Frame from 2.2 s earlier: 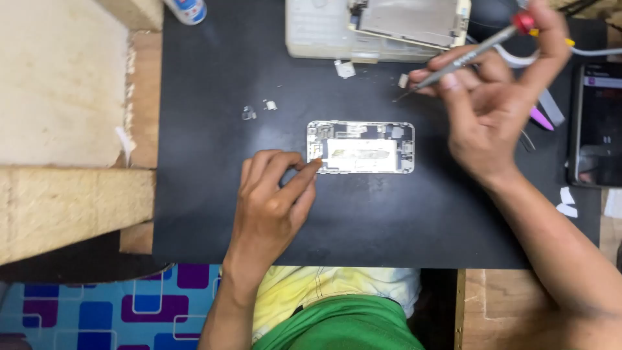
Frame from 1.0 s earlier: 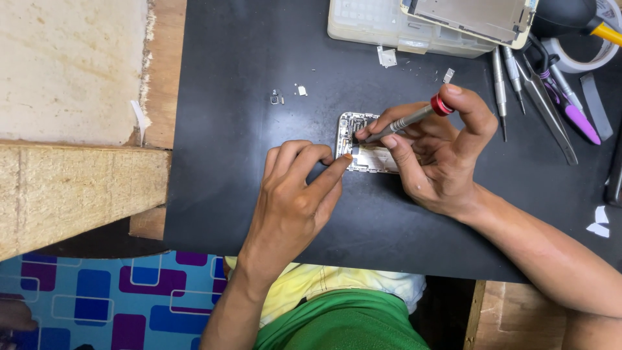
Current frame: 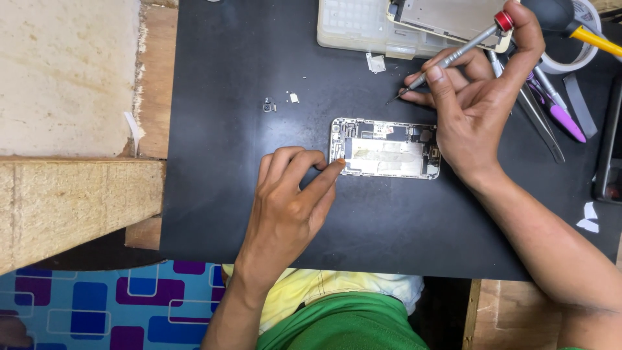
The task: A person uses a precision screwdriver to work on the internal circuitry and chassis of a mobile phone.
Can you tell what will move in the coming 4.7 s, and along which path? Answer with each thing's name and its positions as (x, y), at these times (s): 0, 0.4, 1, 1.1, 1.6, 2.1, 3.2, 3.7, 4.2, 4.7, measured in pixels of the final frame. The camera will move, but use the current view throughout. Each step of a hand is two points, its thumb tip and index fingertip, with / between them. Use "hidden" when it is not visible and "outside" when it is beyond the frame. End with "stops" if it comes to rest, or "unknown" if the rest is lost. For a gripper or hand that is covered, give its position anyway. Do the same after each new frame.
silver precision screwdriver with red cap: (455, 55) (392, 123) (381, 125) (380, 125) (364, 144) (369, 147) (370, 145) (434, 81) (343, 57) (340, 56)
right hand: (430, 63)/(510, 16) (370, 134)/(425, 97) (362, 140)/(411, 101) (361, 142)/(410, 100) (356, 159)/(390, 132) (354, 161)/(389, 138) (355, 148)/(394, 133) (407, 88)/(472, 47) (333, 62)/(370, 30) (329, 61)/(364, 32)

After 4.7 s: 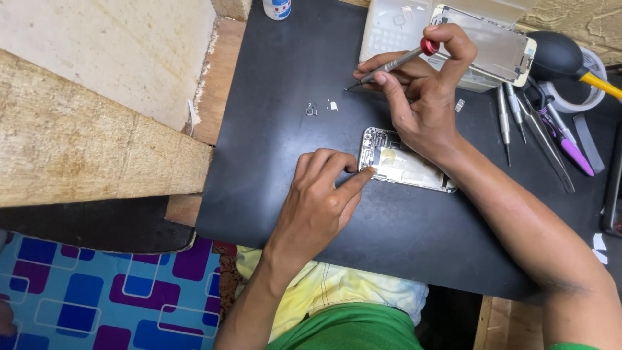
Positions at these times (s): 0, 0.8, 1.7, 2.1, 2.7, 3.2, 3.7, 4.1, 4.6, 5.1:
silver precision screwdriver with red cap: (392, 66) (423, 59) (425, 61) (431, 59) (431, 99) (423, 136) (419, 139) (419, 138) (414, 141) (414, 145)
left hand: (359, 181)/(373, 170) (361, 179)/(375, 169) (361, 182)/(375, 169) (361, 179)/(374, 165) (358, 174)/(364, 159) (358, 173)/(365, 158) (359, 173)/(364, 158) (359, 174)/(364, 159) stops
right hand: (379, 71)/(418, 46) (405, 60)/(456, 23) (407, 62)/(462, 20) (410, 61)/(472, 16) (408, 107)/(467, 59) (402, 146)/(454, 115) (399, 152)/(450, 119) (397, 151)/(449, 120) (393, 160)/(441, 122) (395, 162)/(442, 130)

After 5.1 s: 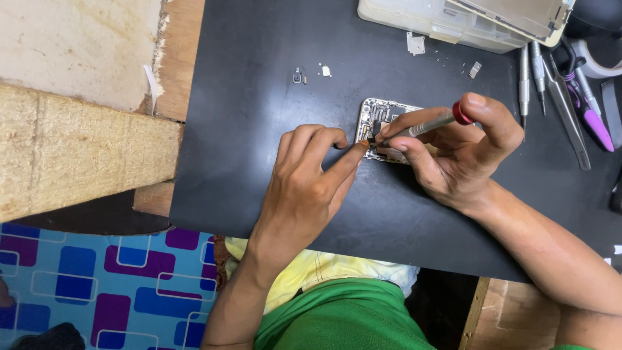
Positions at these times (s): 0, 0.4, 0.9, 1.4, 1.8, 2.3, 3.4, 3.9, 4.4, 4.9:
silver precision screwdriver with red cap: (423, 128) (418, 131) (417, 137) (417, 134) (417, 134) (417, 132) (415, 134) (407, 140) (405, 138) (410, 139)
right hand: (397, 147)/(462, 113) (395, 148)/(458, 114) (390, 148)/(459, 125) (390, 148)/(459, 120) (391, 150)/(460, 122) (393, 146)/(459, 117) (389, 147)/(452, 122) (389, 154)/(446, 130) (393, 147)/(436, 121) (384, 148)/(443, 123)

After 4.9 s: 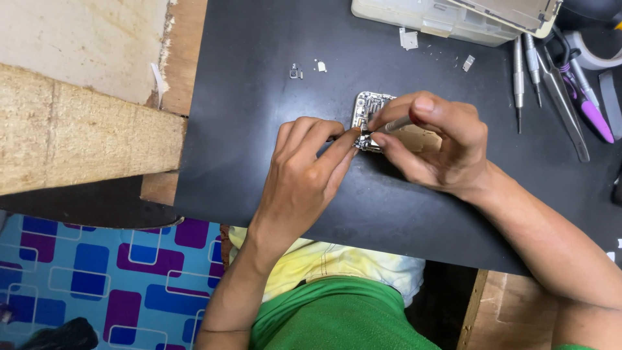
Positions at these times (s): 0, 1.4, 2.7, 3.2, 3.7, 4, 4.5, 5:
silver precision screwdriver with red cap: (396, 124) (391, 125) (444, 101) (551, 47) (555, 84) (576, 97) (527, 113) (473, 106)
left hand: (352, 144)/(358, 132) (352, 144)/(356, 130) (357, 149)/(361, 130) (375, 162)/(372, 139) (392, 174)/(381, 143) (396, 179)/(381, 143) stops
right hand: (374, 136)/(421, 106) (368, 137)/(414, 110) (401, 107)/(497, 74) (581, 0)/(549, 26) (546, 102)/(561, 69) (573, 114)/(588, 85) (498, 134)/(526, 116) (447, 115)/(471, 104)

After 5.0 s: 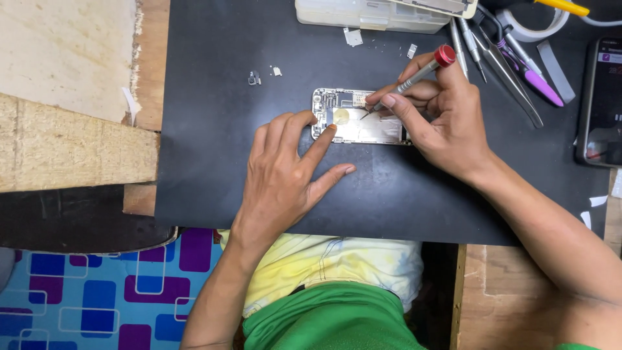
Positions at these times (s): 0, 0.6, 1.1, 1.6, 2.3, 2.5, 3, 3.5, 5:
silver precision screwdriver with red cap: (407, 84) (406, 82) (409, 85) (411, 87) (393, 106) (376, 115) (359, 114) (560, 60) (499, 108)
left hand: (355, 165)/(332, 128) (352, 162)/(330, 128) (352, 162)/(329, 127) (351, 162)/(329, 128) (350, 162)/(328, 128) (349, 163)/(328, 126) (346, 163)/(326, 127) (347, 163)/(329, 128) (240, 134)/(239, 121)
right hand: (386, 96)/(405, 82) (387, 93)/(405, 79) (388, 95)/(409, 81) (391, 94)/(411, 85) (376, 122)/(373, 102) (372, 123)/(358, 110) (368, 122)/(376, 111) (512, 60)/(528, 70) (270, 84)/(263, 73)

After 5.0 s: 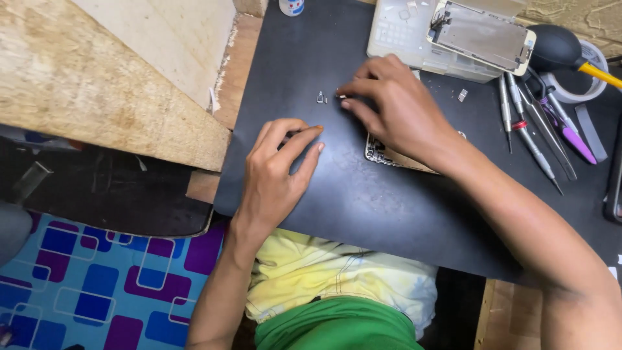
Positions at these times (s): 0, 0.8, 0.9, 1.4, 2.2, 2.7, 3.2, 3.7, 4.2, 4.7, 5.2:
left hand: (318, 141)/(320, 130) (364, 125)/(365, 106) (372, 123)/(376, 108) (382, 124)/(382, 123) (384, 111)/(378, 112) (383, 110)/(375, 112) (383, 109)/(375, 113) (381, 113)/(373, 114) stops
right hand: (344, 103)/(337, 93) (384, 125)/(391, 123) (384, 129)/(395, 133) (386, 133)/(394, 135) (405, 126)/(406, 120) (400, 128)/(400, 122) (394, 131)/(391, 119) (393, 134)/(392, 119) (397, 130)/(396, 120) (397, 132)/(389, 120) (397, 130)/(388, 118)

